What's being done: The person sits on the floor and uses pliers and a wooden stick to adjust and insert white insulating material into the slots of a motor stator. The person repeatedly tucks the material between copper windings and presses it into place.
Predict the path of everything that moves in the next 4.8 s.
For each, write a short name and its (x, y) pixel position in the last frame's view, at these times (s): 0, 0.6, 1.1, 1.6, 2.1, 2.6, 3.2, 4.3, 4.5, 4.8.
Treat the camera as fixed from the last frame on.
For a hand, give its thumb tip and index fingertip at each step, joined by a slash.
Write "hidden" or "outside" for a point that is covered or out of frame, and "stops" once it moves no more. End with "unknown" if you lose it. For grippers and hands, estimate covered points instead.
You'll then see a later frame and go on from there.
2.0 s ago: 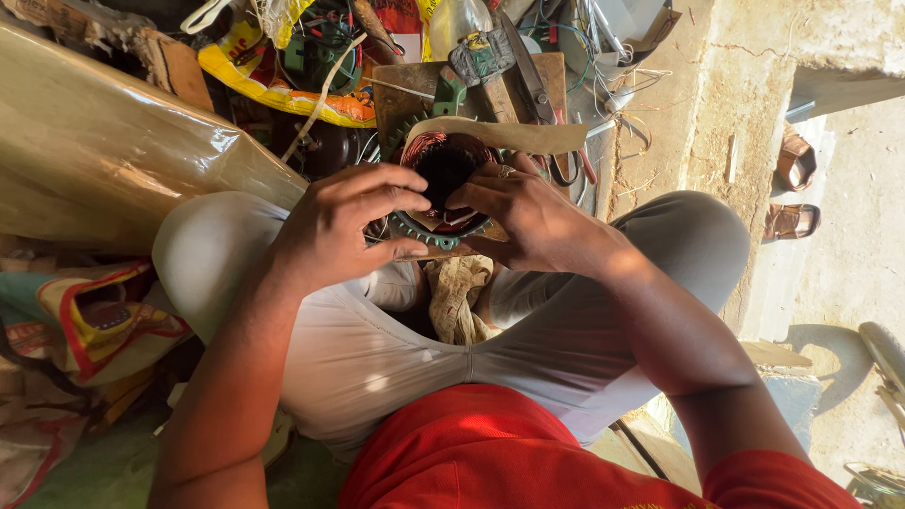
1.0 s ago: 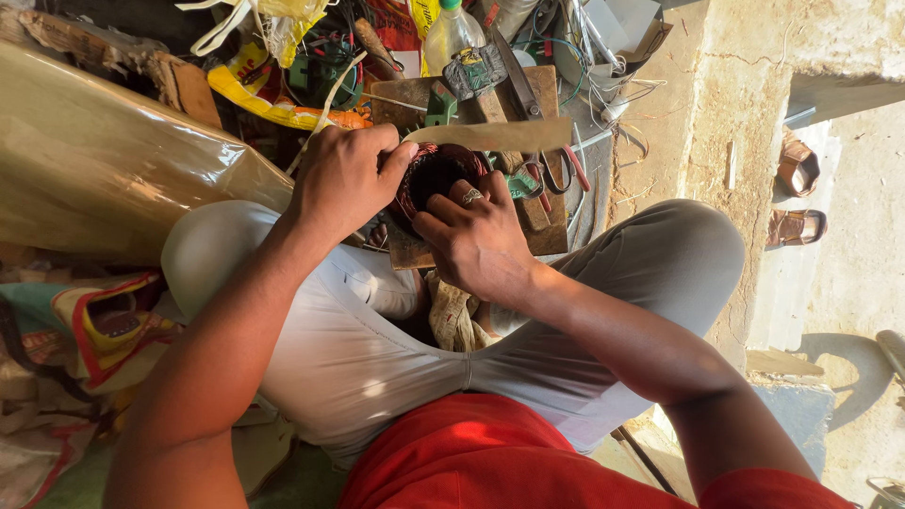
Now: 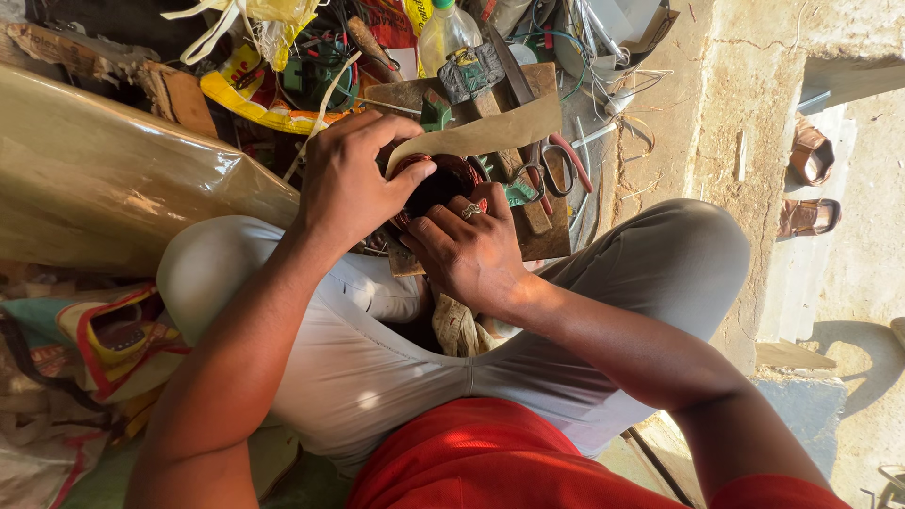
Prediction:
tan insulating paper strip: (478, 134) (475, 108) (450, 147) (464, 119) (458, 115) (433, 154) (437, 155) (429, 162) stops
left hand: (428, 167)/(410, 143) (427, 172)/(431, 159) (425, 177)/(425, 161) (426, 187)/(426, 169) (423, 177)/(409, 126) (420, 164)/(425, 150) (424, 161)/(420, 149) (418, 185)/(421, 152) stops
right hand: (408, 237)/(417, 228) (450, 173)/(472, 135) (449, 169)/(465, 122) (472, 174)/(489, 120) (445, 180)/(444, 169) (441, 164)/(446, 148) (444, 158)/(450, 143) (442, 171)/(445, 151) (439, 169)/(451, 149) (443, 177)/(444, 159)

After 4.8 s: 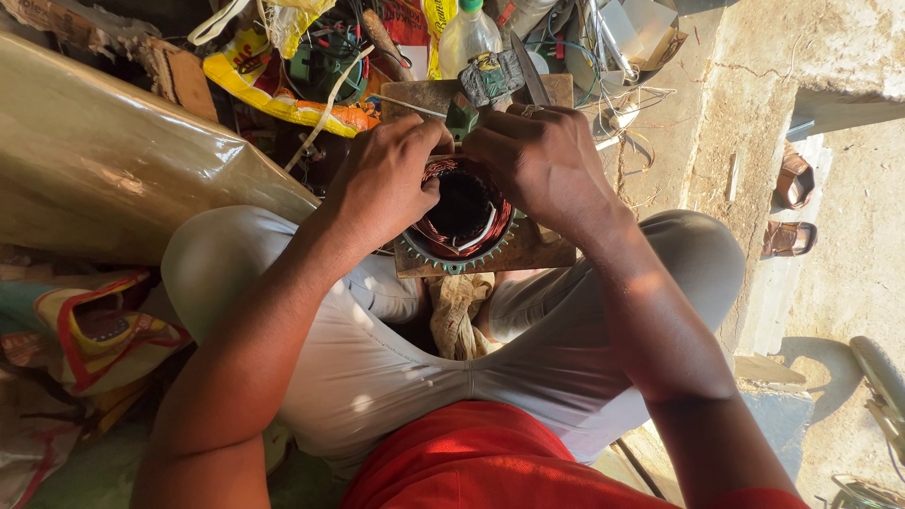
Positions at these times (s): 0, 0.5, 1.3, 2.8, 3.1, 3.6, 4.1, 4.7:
tan insulating paper strip: (450, 156) (447, 158) (444, 55) (546, 235) (539, 214) (507, 288) (466, 303) (446, 305)
large metal scissors: (533, 81) (533, 81) (550, 124) (498, 311) (503, 311) (528, 318) (530, 316) (526, 303)
left hand: (434, 180)/(441, 145) (435, 181)/(442, 144) (423, 120)/(433, 115) (496, 243)/(505, 219) (501, 244)/(506, 228) (505, 242)/(515, 235) (488, 275)/(505, 265) (498, 290)/(510, 276)
right hand: (464, 171)/(466, 153) (465, 168)/(471, 151) (545, 151)/(565, 147) (486, 363)/(499, 291) (487, 367)/(499, 296) (497, 368)/(514, 289) (503, 353)/(566, 282) (505, 346)/(551, 279)

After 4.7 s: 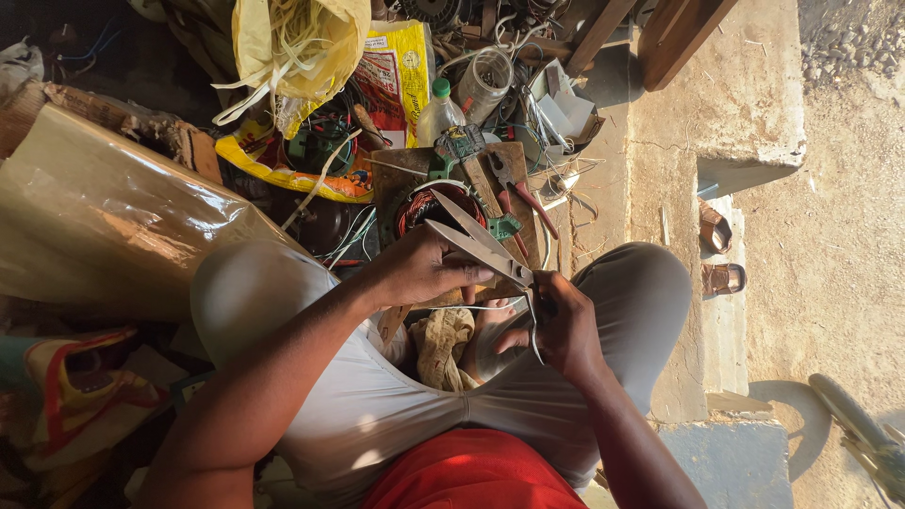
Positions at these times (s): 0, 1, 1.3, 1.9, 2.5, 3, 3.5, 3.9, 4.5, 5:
tan insulating paper strip: (445, 294) (453, 270) (451, 270) (467, 218) (476, 230) (469, 226) (493, 229) (492, 230) (505, 226) (504, 207)
large metal scissors: (512, 269) (505, 267) (502, 267) (513, 284) (495, 278) (502, 283) (493, 275) stops
left hand: (487, 276)/(495, 269) (476, 242)/(478, 218) (477, 242)/(479, 221) (460, 252)/(459, 203) (466, 268)/(469, 222) (442, 250)/(440, 221) (458, 256)/(458, 233) (450, 262)/(460, 221) (464, 259)/(441, 225) (461, 235)/(459, 209)
right hand: (495, 343)/(527, 282) (502, 353)/(503, 306) (502, 353)/(498, 308) (507, 358)/(504, 306) (498, 365)/(487, 316) (496, 364)/(493, 307) (491, 361)/(487, 308) (488, 358)/(490, 306) (487, 357)/(482, 301) (485, 362)/(481, 305)

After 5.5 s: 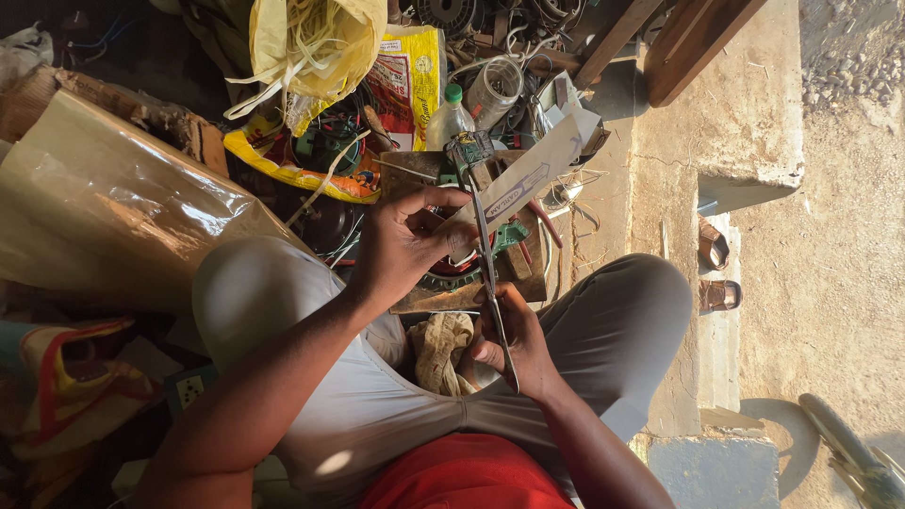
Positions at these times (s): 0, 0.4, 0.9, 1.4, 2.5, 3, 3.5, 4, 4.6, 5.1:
tan insulating paper strip: (519, 184) (526, 222) (521, 219) (486, 170) (385, 225) (384, 223) (384, 219) (427, 164) (461, 192) (457, 185)
large metal scissors: (488, 271) (487, 272) (488, 273) (495, 278) (491, 266) (494, 265) (508, 266) (538, 186) (552, 255) (552, 255)
left hand: (470, 234)/(464, 202) (466, 232)/(467, 209) (467, 226)/(462, 217) (446, 215)/(445, 171) (460, 251)/(450, 220) (464, 253)/(453, 222) (451, 244)/(444, 218) (390, 184)/(396, 157) (421, 184)/(423, 178) (440, 191)/(441, 174)
right hand: (478, 358)/(478, 303) (479, 356)/(476, 304) (481, 354)/(476, 305) (474, 360)/(480, 296) (443, 353)/(498, 278) (447, 351)/(499, 278) (467, 347)/(507, 277) (545, 223)/(562, 202) (531, 199)/(552, 172) (477, 188)/(472, 176)

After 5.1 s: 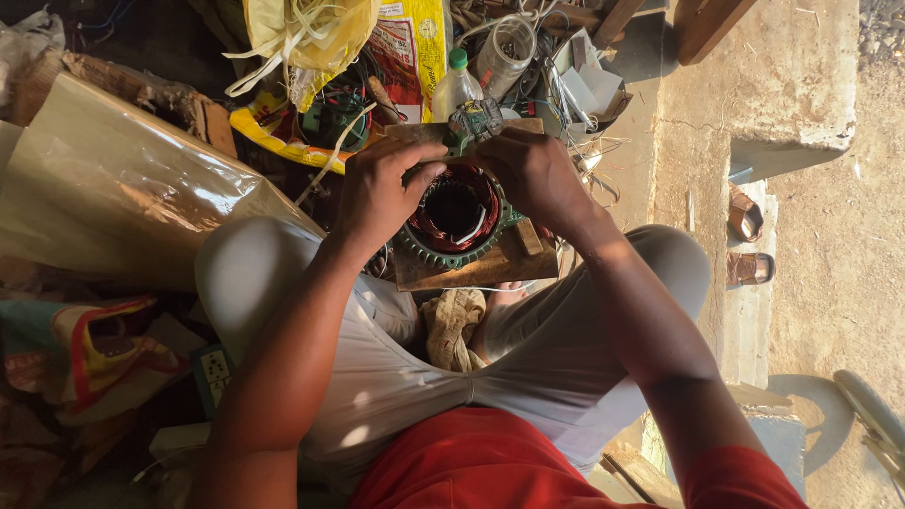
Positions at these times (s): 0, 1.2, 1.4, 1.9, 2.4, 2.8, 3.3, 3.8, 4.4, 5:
tan insulating paper strip: (458, 160) (455, 157) (454, 157) (455, 155) (453, 154) (445, 154) (440, 140) (439, 153) (439, 153) (448, 154)
left hand: (440, 167)/(440, 148) (435, 159)/(437, 137) (436, 158)/(436, 140) (437, 154)/(439, 136) (439, 154)/(439, 141) (435, 157)/(433, 138) (453, 202)/(421, 170) (462, 202)/(426, 169) (456, 200)/(427, 171) (439, 174)/(421, 135)
right hand: (480, 162)/(474, 149) (475, 162)/(470, 155) (473, 162)/(468, 156) (472, 155)/(472, 146) (474, 156)/(470, 152) (466, 155)/(463, 154) (469, 148)/(466, 140) (463, 150)/(453, 143) (469, 149)/(461, 147) (474, 151)/(469, 145)

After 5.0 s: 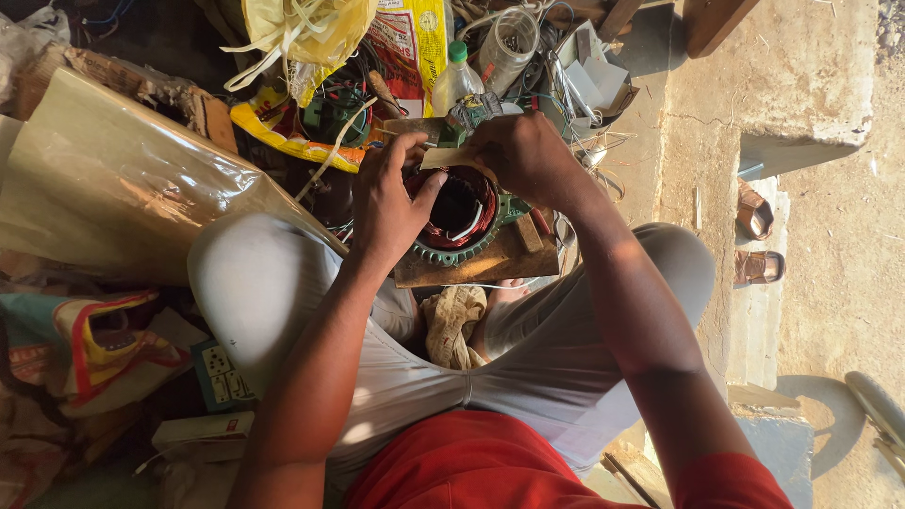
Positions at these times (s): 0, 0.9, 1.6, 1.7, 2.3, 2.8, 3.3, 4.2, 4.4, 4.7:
tan insulating paper strip: (450, 158) (443, 155) (427, 165) (425, 168) (412, 184) (416, 176) (415, 174) (411, 184) (412, 187) (407, 190)
left hand: (441, 178)/(422, 139) (430, 159)/(419, 148) (414, 183)/(408, 161) (410, 189)/(406, 162) (424, 219)/(402, 179) (418, 175)/(405, 176) (412, 176)/(401, 179) (419, 190)/(409, 190) (417, 199)/(402, 203) (412, 209)/(396, 191)
right hand: (477, 156)/(472, 150) (468, 157)/(464, 154) (455, 166)/(450, 152) (451, 164)/(441, 153) (436, 155)/(421, 159) (427, 165)/(408, 154) (427, 173)/(411, 163) (432, 168)/(408, 153) (428, 173)/(408, 164) (421, 178)/(396, 165)

